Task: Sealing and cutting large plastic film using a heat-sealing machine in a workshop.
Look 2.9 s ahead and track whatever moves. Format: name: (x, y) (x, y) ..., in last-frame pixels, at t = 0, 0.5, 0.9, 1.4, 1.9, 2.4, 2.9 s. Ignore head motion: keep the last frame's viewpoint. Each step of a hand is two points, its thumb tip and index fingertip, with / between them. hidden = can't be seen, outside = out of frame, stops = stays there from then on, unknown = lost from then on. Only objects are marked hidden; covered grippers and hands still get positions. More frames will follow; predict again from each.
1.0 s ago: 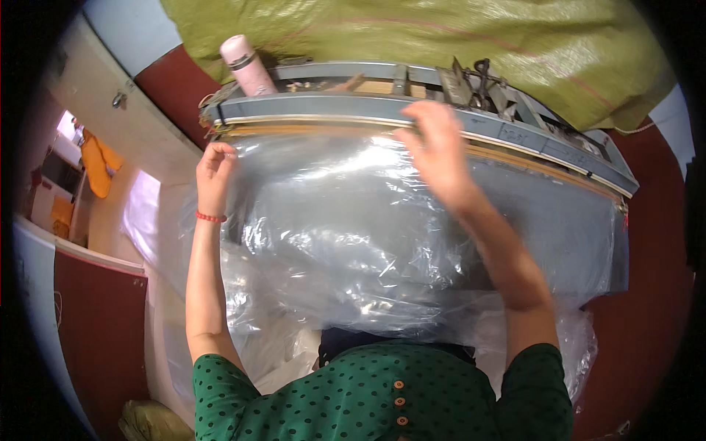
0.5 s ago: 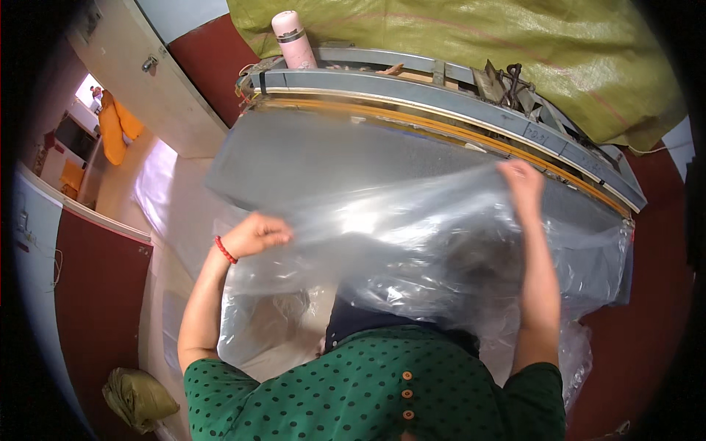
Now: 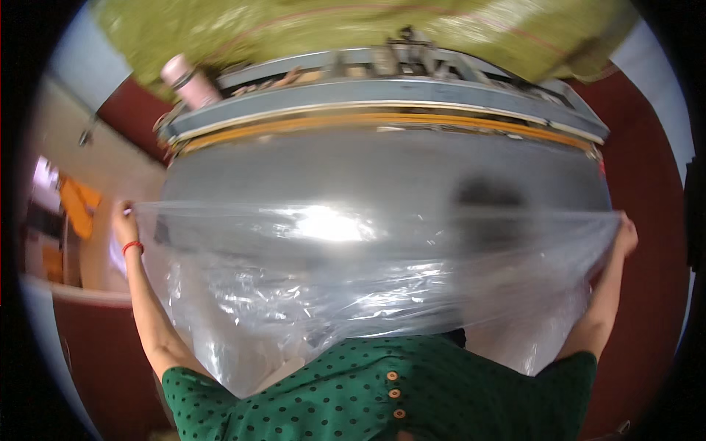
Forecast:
large clear plastic film: (364, 270) (451, 266) (445, 262) (437, 266) (355, 263) (341, 258) (326, 256)
left hand: (132, 211)/(131, 207) (179, 170)/(165, 169) (518, 208)/(519, 198) (284, 298)/(291, 295) (264, 295)/(259, 271) (156, 239)/(150, 229) (126, 207)/(121, 200)
right hand: (621, 212)/(621, 218) (605, 199)/(606, 202) (601, 195)/(604, 200) (607, 196)/(606, 200) (605, 193)/(607, 195) stops

